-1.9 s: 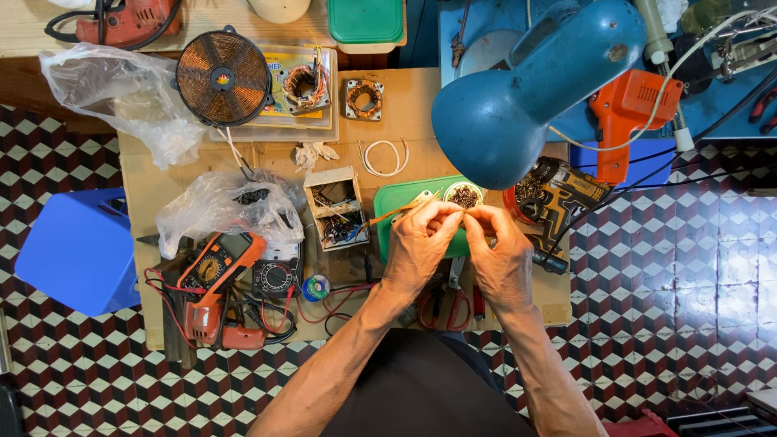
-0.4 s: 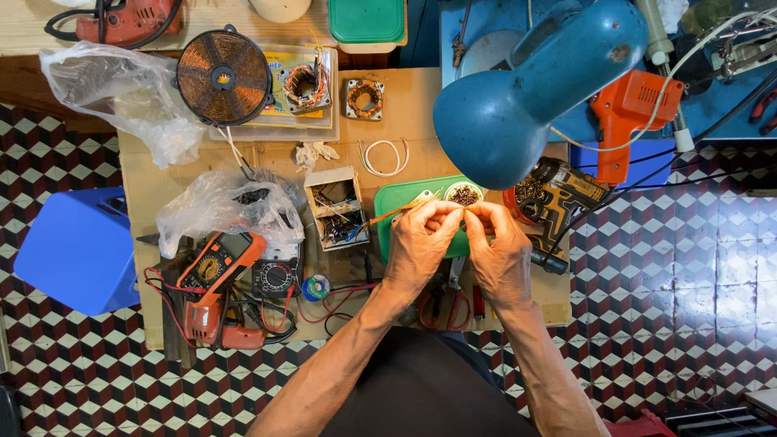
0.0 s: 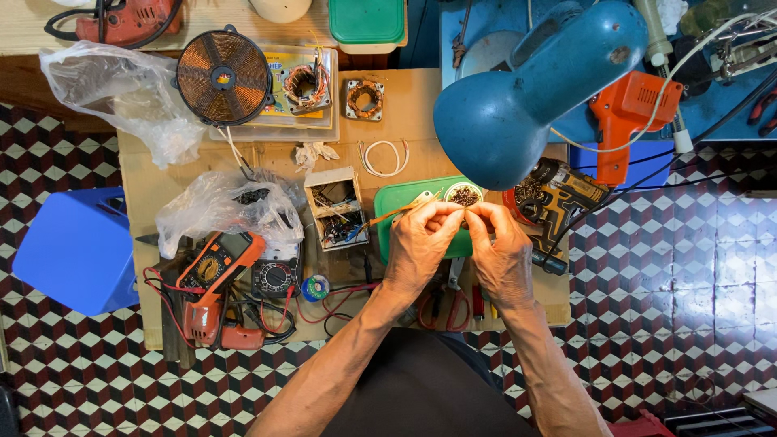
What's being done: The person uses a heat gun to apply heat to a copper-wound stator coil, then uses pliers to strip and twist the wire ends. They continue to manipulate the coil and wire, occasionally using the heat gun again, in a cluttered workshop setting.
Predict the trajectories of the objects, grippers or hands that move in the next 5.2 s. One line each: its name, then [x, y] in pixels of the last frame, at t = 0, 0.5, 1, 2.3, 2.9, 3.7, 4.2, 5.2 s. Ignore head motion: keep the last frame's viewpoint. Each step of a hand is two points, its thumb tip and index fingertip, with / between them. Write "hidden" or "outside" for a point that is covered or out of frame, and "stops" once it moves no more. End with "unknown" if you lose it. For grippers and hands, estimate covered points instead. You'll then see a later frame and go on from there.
copper-wound stator with lead wires: [429, 214] [428, 213] [428, 214] [427, 213] [428, 214] [427, 214] [428, 214] [435, 232]
left hand: [460, 215]/[458, 210] [458, 215]/[457, 211] [459, 215]/[459, 210] [459, 217]/[458, 212] [461, 216]/[458, 211] [458, 216]/[457, 212] [462, 224]/[460, 207] [448, 240]/[442, 223]
right hand: [470, 215]/[475, 209] [470, 216]/[464, 217] [476, 212]/[468, 219] [474, 209]/[463, 217] [474, 210]/[467, 208] [482, 208]/[474, 205] [542, 252]/[545, 236] [460, 212]/[451, 206]

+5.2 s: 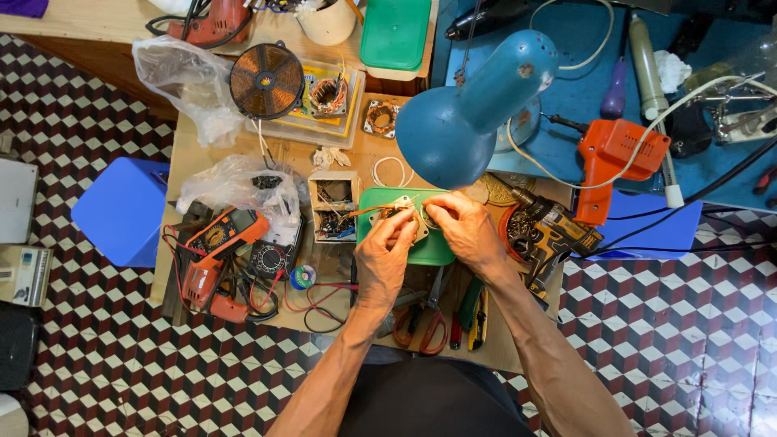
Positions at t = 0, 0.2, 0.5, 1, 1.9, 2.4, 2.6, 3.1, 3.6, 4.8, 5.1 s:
left hand: [412, 226]/[410, 211] [412, 221]/[403, 200] [409, 218]/[409, 208] [409, 218]/[410, 210] [402, 211]/[401, 209] [405, 209]/[403, 209] [403, 206]/[403, 208] [402, 205]/[403, 204] [409, 208]/[407, 207] stops
right hand: [432, 208]/[428, 203] [434, 206]/[429, 201] [431, 207]/[425, 208] [425, 201]/[421, 209] [424, 207]/[424, 209] [425, 206]/[424, 208] [426, 207]/[425, 209] [424, 209]/[423, 209] [424, 208]/[423, 207] [419, 223]/[420, 209] [422, 218]/[422, 211]

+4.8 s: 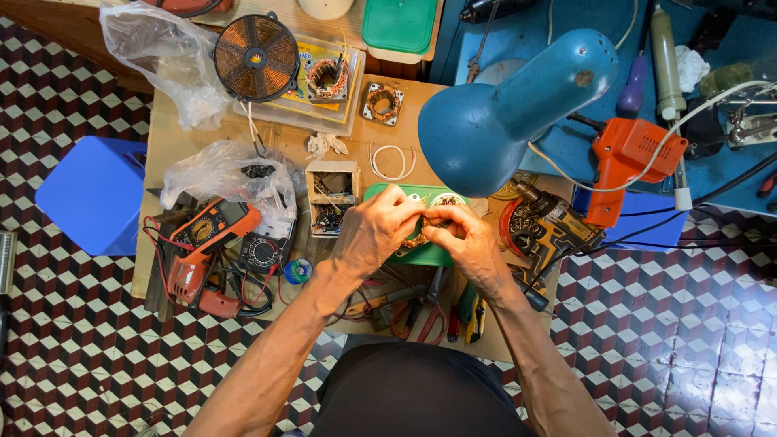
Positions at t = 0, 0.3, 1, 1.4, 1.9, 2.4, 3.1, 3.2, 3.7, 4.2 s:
left hand: [419, 216]/[421, 207] [420, 219]/[414, 212] [408, 205]/[402, 202] [411, 210]/[404, 204] [410, 212]/[411, 204] [411, 226]/[412, 222] [426, 208]/[416, 190] [423, 208]/[418, 189] [417, 200]/[418, 190] [423, 209]/[421, 197]
right hand: [428, 232]/[428, 216] [430, 226]/[429, 218] [432, 220]/[430, 218] [431, 223]/[431, 219] [446, 221]/[436, 216] [431, 233]/[425, 218] [442, 225]/[433, 215] [440, 222]/[433, 213] [432, 210]/[427, 215] [434, 212]/[429, 217]

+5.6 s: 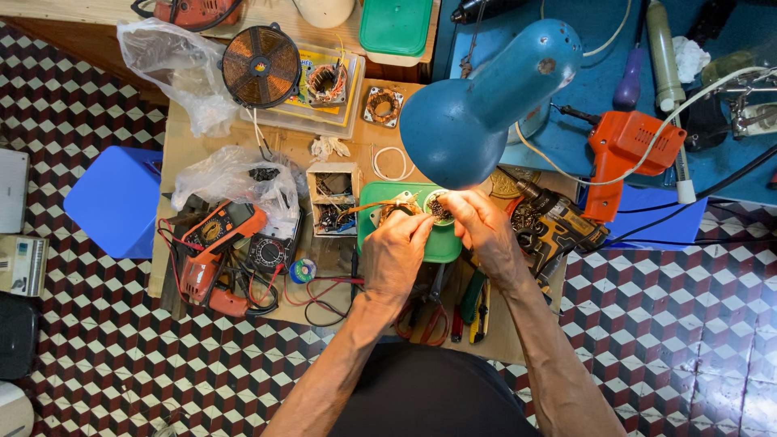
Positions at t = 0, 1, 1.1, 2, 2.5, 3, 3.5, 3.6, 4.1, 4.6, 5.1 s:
left hand: [431, 224]/[429, 217] [422, 219]/[417, 211] [420, 219]/[414, 212] [416, 220]/[409, 212] stops
right hand: [455, 202]/[441, 203] [431, 210]/[425, 211] [429, 208]/[423, 210] [430, 213]/[424, 215] [429, 209]/[425, 221] [429, 205]/[432, 224] [432, 205]/[428, 215] [432, 205]/[426, 215] [425, 222]/[429, 206] [423, 221]/[421, 209] [432, 210]/[432, 219]

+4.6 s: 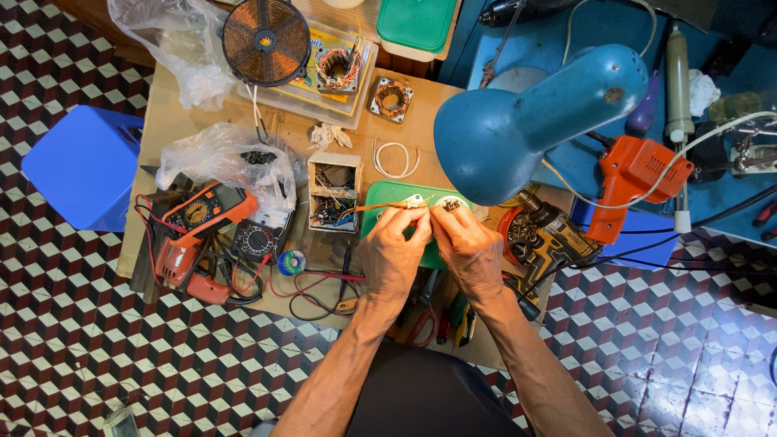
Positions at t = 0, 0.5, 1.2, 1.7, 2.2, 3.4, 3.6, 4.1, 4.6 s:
right hand: [434, 220]/[434, 208] [440, 209]/[438, 217] [450, 208]/[446, 206] [435, 213]/[436, 208] [446, 209]/[442, 216] [451, 208]/[449, 211] [435, 217]/[437, 204] [439, 216]/[442, 212] [571, 240]/[551, 242]

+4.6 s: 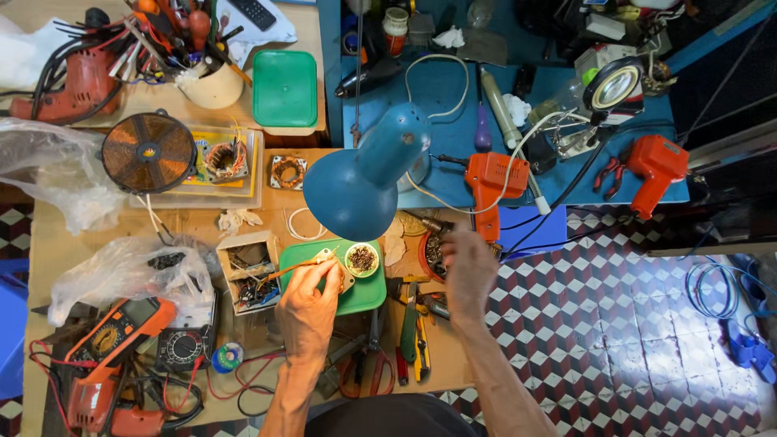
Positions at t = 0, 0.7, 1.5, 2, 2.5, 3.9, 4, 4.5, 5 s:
orange soldering gun: [493, 182] [527, 218] [433, 327] [421, 325] [424, 311] [421, 314] [422, 314] [425, 318] [414, 317]
left hand: [336, 268]/[331, 259] [310, 317]/[309, 297] [297, 296]/[281, 265] [329, 303]/[294, 236] [339, 305]/[309, 230] stops
right hand: [460, 237]/[447, 243] [497, 222]/[488, 231] [404, 328]/[415, 320] [406, 347]/[406, 328] [399, 329]/[413, 309] [394, 329]/[407, 319] [395, 329]/[406, 321] [396, 331]/[405, 322] [385, 338]/[388, 328]

